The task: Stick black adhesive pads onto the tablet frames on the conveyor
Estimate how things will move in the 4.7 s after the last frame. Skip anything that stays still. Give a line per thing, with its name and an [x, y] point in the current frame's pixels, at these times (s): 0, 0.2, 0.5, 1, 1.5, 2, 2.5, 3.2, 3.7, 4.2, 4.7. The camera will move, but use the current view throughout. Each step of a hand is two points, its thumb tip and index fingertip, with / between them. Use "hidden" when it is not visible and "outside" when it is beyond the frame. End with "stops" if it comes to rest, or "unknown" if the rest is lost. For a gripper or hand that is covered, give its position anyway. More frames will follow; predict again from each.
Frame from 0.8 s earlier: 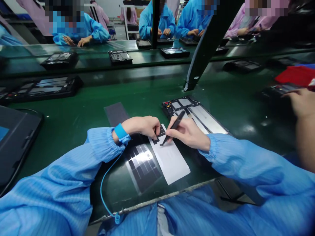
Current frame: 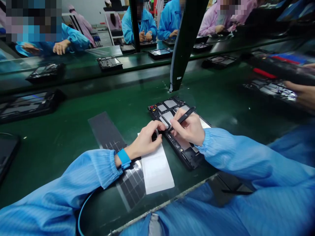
black tweezers: [182, 119] [183, 119] [182, 118] [183, 121] [170, 126] [125, 141] [125, 140] [162, 111] [162, 109] [162, 109] [164, 107]
left hand: [160, 135]/[164, 132] [160, 136]/[164, 132] [160, 135]/[164, 132] [158, 135]/[164, 134] [140, 134]/[145, 133] [119, 157]/[124, 152] [119, 158]/[125, 151] [155, 138]/[157, 130] [159, 144]/[160, 140] [159, 144]/[160, 144] [159, 149]/[165, 150]
right hand: [170, 121]/[177, 126] [171, 121]/[178, 127] [170, 120]/[178, 124] [169, 123]/[176, 129] [152, 136]/[156, 134] [117, 152]/[121, 154] [117, 150]/[123, 149] [157, 114]/[164, 118] [156, 111]/[163, 116] [156, 111]/[163, 115] [156, 107]/[162, 112]

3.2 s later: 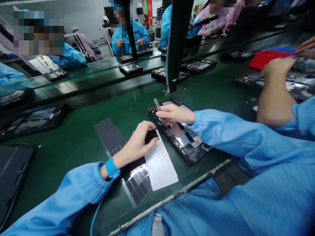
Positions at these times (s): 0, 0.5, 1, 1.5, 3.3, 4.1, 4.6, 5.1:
black tweezers: [160, 112] [161, 110] [160, 110] [162, 108] [186, 99] [156, 89] hidden hidden
black tablet frame: [180, 130] [180, 130] [180, 130] [180, 130] [102, 81] [77, 105] stops
black tablet frame: [165, 75] [165, 75] [165, 75] [165, 75] [165, 75] [165, 75] [133, 86] hidden
left hand: [156, 137]/[157, 129] [160, 142]/[160, 138] [160, 143]/[161, 142] [160, 147]/[166, 148] [89, 88]/[84, 88] [126, 96]/[126, 96] [128, 92]/[128, 92] [113, 72]/[113, 75]
right hand: [156, 115]/[162, 118] [155, 112]/[162, 116] [155, 112]/[162, 116] [155, 109]/[161, 113] [182, 90]/[179, 92] [158, 95]/[158, 96] [148, 84]/[150, 85] unknown

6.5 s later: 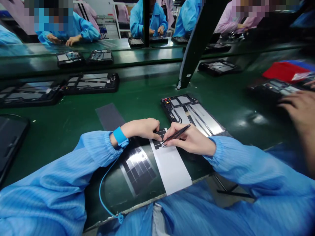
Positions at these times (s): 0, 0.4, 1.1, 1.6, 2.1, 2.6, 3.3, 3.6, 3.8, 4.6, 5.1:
black tweezers: [176, 134] [177, 135] [197, 108] [195, 112] [200, 115] [198, 114] [198, 115] [199, 115] [196, 115] stops
left hand: [162, 140]/[156, 135] [162, 140]/[156, 134] [169, 125]/[166, 122] [164, 127]/[173, 122] [163, 127]/[173, 125] [163, 126]/[169, 128] [163, 126]/[171, 126] [164, 126]/[171, 126] [164, 127]/[172, 127] [164, 129]/[174, 129] [164, 129]/[174, 127]
right hand: [166, 145]/[167, 141] [165, 143]/[168, 141] [184, 108]/[193, 113] [183, 112]/[190, 118] [182, 118]/[189, 122] [183, 114]/[191, 119] [182, 116]/[190, 120] stops

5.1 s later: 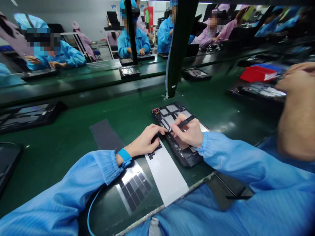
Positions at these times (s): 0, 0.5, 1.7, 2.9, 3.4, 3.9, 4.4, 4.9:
black tweezers: [182, 124] [183, 125] [169, 128] [140, 142] [191, 92] [185, 99] [171, 116] [172, 114]
left hand: [156, 139]/[165, 136] [156, 138]/[164, 135] [140, 137]/[144, 134] unknown
right hand: [170, 125]/[177, 130] [170, 126]/[177, 131] [154, 139]/[159, 137] [129, 155]/[137, 151] [185, 86]/[186, 95] [180, 97]/[181, 103] [163, 119]/[169, 120] [165, 110]/[170, 115]

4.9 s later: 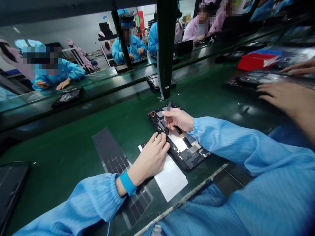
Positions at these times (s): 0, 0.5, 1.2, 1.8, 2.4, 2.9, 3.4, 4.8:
black tweezers: [167, 116] [166, 119] [165, 116] [165, 115] [167, 114] [187, 112] [186, 107] hidden
black tablet frame: [179, 136] [179, 136] [179, 136] [179, 136] [179, 136] [184, 136] [183, 130] [34, 137]
black tablet frame: [156, 82] [156, 82] [156, 82] [156, 82] [156, 82] [156, 82] [156, 82] [120, 100]
left hand: [164, 154]/[166, 148] [163, 157]/[167, 154] [167, 160]/[168, 149] [166, 155]/[167, 151] [169, 158]/[170, 144] [167, 137]/[158, 144] unknown
right hand: [160, 113]/[165, 117] [158, 121]/[164, 124] [158, 118]/[163, 120] [159, 118]/[163, 119] [160, 115]/[165, 117] [174, 103]/[181, 110] [179, 102]/[184, 107] [132, 95]/[134, 99]

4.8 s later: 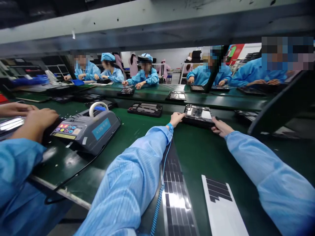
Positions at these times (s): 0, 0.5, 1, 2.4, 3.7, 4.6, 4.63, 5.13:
black tweezers: hidden hidden hidden [285, 191] [215, 213] [243, 163] [241, 162] [241, 160]
black tablet frame: [199, 116] hidden hidden [269, 199] stops

